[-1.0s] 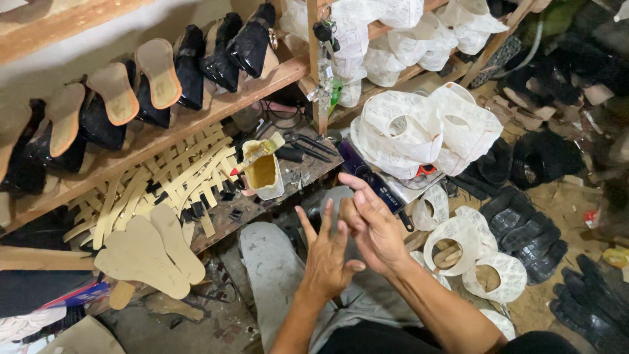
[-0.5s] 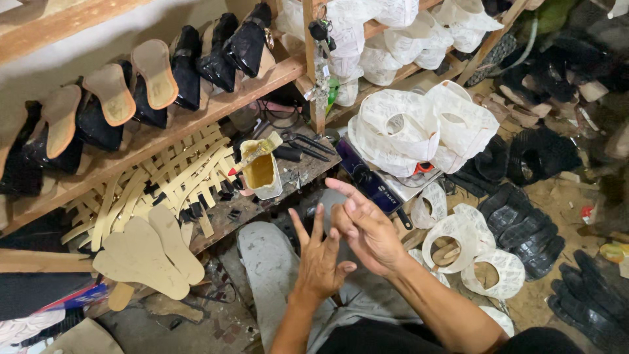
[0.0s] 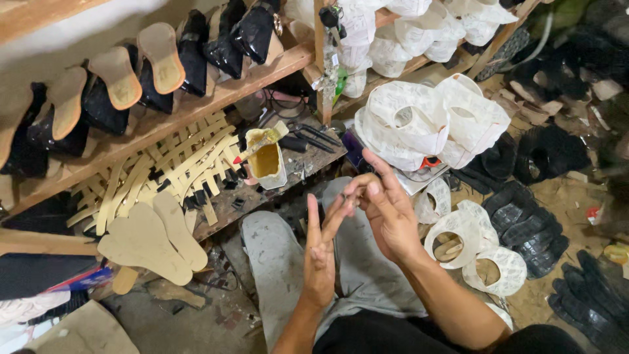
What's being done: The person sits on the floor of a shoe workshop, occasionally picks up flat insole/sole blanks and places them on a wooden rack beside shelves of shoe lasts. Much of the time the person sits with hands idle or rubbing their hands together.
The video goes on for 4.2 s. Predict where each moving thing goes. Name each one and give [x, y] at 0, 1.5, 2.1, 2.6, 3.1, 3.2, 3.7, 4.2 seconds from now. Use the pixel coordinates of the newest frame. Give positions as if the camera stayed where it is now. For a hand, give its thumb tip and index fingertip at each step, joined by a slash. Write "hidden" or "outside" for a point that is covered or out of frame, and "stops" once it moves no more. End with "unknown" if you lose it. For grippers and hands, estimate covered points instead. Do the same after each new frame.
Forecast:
left hand: [316, 253]/[308, 196] [313, 225]/[302, 204] [372, 245]/[354, 191] [336, 245]/[312, 183] [326, 205]/[320, 181] [334, 199]/[329, 177] [334, 202]/[335, 203] [333, 198]/[336, 186]
right hand: [375, 186]/[364, 155] [345, 230]/[347, 185] [398, 200]/[387, 154] [369, 283]/[367, 199] [444, 170]/[386, 141] [439, 171]/[380, 144] [408, 242]/[418, 164] [420, 181]/[366, 166]

